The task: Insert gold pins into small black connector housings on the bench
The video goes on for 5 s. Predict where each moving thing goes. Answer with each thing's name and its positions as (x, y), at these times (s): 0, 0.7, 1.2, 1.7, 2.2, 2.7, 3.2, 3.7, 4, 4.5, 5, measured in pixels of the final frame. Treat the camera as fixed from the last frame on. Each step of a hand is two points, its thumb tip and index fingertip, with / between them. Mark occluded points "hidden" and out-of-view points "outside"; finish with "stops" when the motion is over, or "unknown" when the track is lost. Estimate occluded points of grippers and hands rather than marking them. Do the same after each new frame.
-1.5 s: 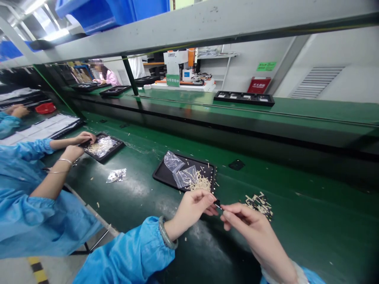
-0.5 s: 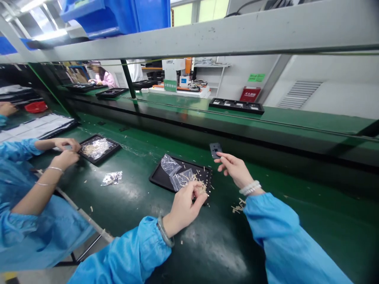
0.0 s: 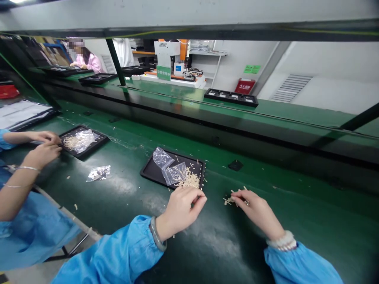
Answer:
small gold pin strip: hidden hidden hidden (216, 212) (213, 211) (213, 209) (210, 205) (210, 202) (211, 206) (203, 195) (195, 188)
left hand: (203, 199)/(204, 201) (210, 207)/(210, 211) (211, 209)/(211, 212) (214, 213)/(217, 210) (210, 211)/(212, 215) (209, 209)/(210, 213) (209, 203)/(208, 209) (209, 201)/(207, 207) (211, 204)/(210, 208) (201, 197)/(206, 200) (191, 191)/(198, 191)
right hand: (232, 196)/(230, 196) (235, 198)/(233, 198) (232, 203)/(229, 201) (217, 213)/(214, 218) (214, 211)/(211, 209) (229, 207)/(225, 200) (236, 207)/(228, 201) (221, 222)/(216, 212) (236, 214)/(231, 207) (206, 201)/(202, 197) (198, 192)/(193, 189)

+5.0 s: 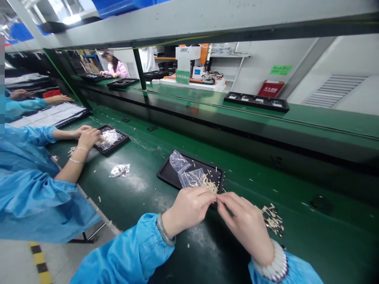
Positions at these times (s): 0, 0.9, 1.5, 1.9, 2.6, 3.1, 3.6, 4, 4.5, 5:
left hand: (211, 199)/(219, 201) (207, 185)/(208, 187) (208, 185)/(209, 189) (211, 188)/(212, 190) (207, 183)/(209, 185) (211, 186)/(213, 189) (210, 188)/(215, 190) stops
right hand: (220, 201)/(213, 198) (218, 189)/(213, 187) (222, 200)/(219, 201) (228, 234)/(231, 241) (216, 189)/(212, 186) (216, 191)/(212, 188) (215, 192)/(211, 188) (215, 193)/(211, 191) (218, 186)/(218, 187) (216, 187)/(212, 187)

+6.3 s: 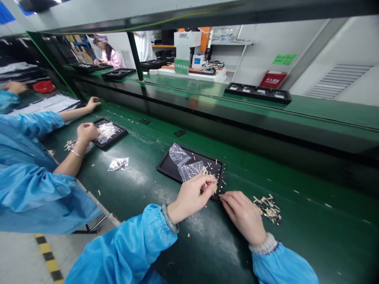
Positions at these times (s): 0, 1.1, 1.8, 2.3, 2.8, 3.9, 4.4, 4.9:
small gold pin strip: hidden hidden (245, 205) (222, 195) (222, 193) (216, 185) (211, 174) (208, 175)
left hand: (213, 185)/(217, 182) (217, 188)/(221, 188) (228, 203)/(230, 201) (220, 192)/(220, 196) (221, 193)/(222, 197) (213, 185)/(215, 188) (205, 170)/(203, 176) (207, 175)/(209, 178)
right hand: (223, 200)/(220, 197) (258, 226)/(253, 220) (247, 208)/(244, 210) (223, 200)/(220, 197) (223, 196)/(221, 198) (222, 187)/(220, 188) (217, 175)/(212, 172) (212, 181)/(209, 179)

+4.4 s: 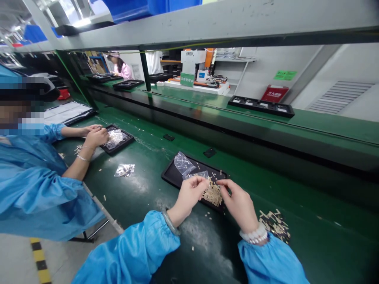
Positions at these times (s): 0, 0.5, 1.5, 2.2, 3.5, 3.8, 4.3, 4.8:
flat black connector housing: (169, 137) (169, 137) (169, 137) (169, 137) (187, 135) (190, 142) (197, 162) (218, 223)
small gold pin strip: (216, 184) (214, 185) (220, 185) (215, 187) hidden hidden hidden (226, 221)
left hand: (211, 180)/(208, 186) (213, 185)/(215, 188) (211, 185)/(212, 190) (212, 190)/(214, 193) (193, 138)/(192, 134) unknown
right hand: (223, 186)/(217, 182) (218, 191)/(215, 189) (224, 184)/(224, 188) (219, 187)/(215, 188) unknown

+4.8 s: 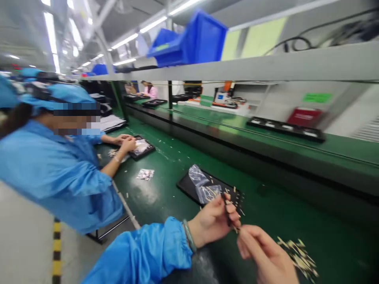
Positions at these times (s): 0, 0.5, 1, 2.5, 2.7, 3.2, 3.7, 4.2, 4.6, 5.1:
flat black connector housing: (227, 209) (234, 207) (235, 207) (237, 204) (238, 204) (239, 206) (238, 207) (237, 206) (240, 208) (251, 216)
left hand: (228, 205)/(228, 198) (235, 214)/(231, 201) (234, 210)/(230, 202) (232, 204)/(232, 200) (230, 205)/(231, 202) (229, 208)/(228, 206) (230, 208)/(228, 206) (229, 209)/(226, 208) (236, 207)/(234, 205) (243, 215)/(243, 218)
right hand: (243, 236)/(241, 244) (238, 227)/(235, 238) (238, 228)/(235, 237) (244, 229)/(241, 232) (247, 231)/(244, 232) (246, 229)/(243, 233) (247, 233)/(244, 233) (244, 236)/(238, 227) (261, 239)/(248, 220) (253, 228)/(247, 225)

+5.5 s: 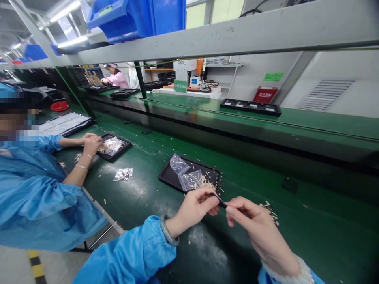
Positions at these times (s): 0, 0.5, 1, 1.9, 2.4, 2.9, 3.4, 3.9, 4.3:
flat black connector housing: (221, 202) (221, 205) (221, 204) (271, 168) stops
small gold pin strip: hidden hidden hidden hidden hidden hidden (232, 216) (227, 208) (224, 204)
left hand: (220, 198)/(219, 200) (219, 202)/(218, 200) (215, 201)/(218, 199) (222, 212)/(227, 211) (224, 217)/(228, 216) (228, 222)/(231, 223) (229, 222)/(234, 216) (224, 206)/(228, 207) (222, 202)/(224, 203)
right hand: (226, 206)/(226, 210) (225, 210)/(231, 219) (226, 201)/(221, 208) (276, 213)/(273, 214) (255, 211)/(251, 206) (249, 212)/(246, 215) (234, 219)/(231, 222) (233, 216)/(230, 211) (226, 206)/(225, 212)

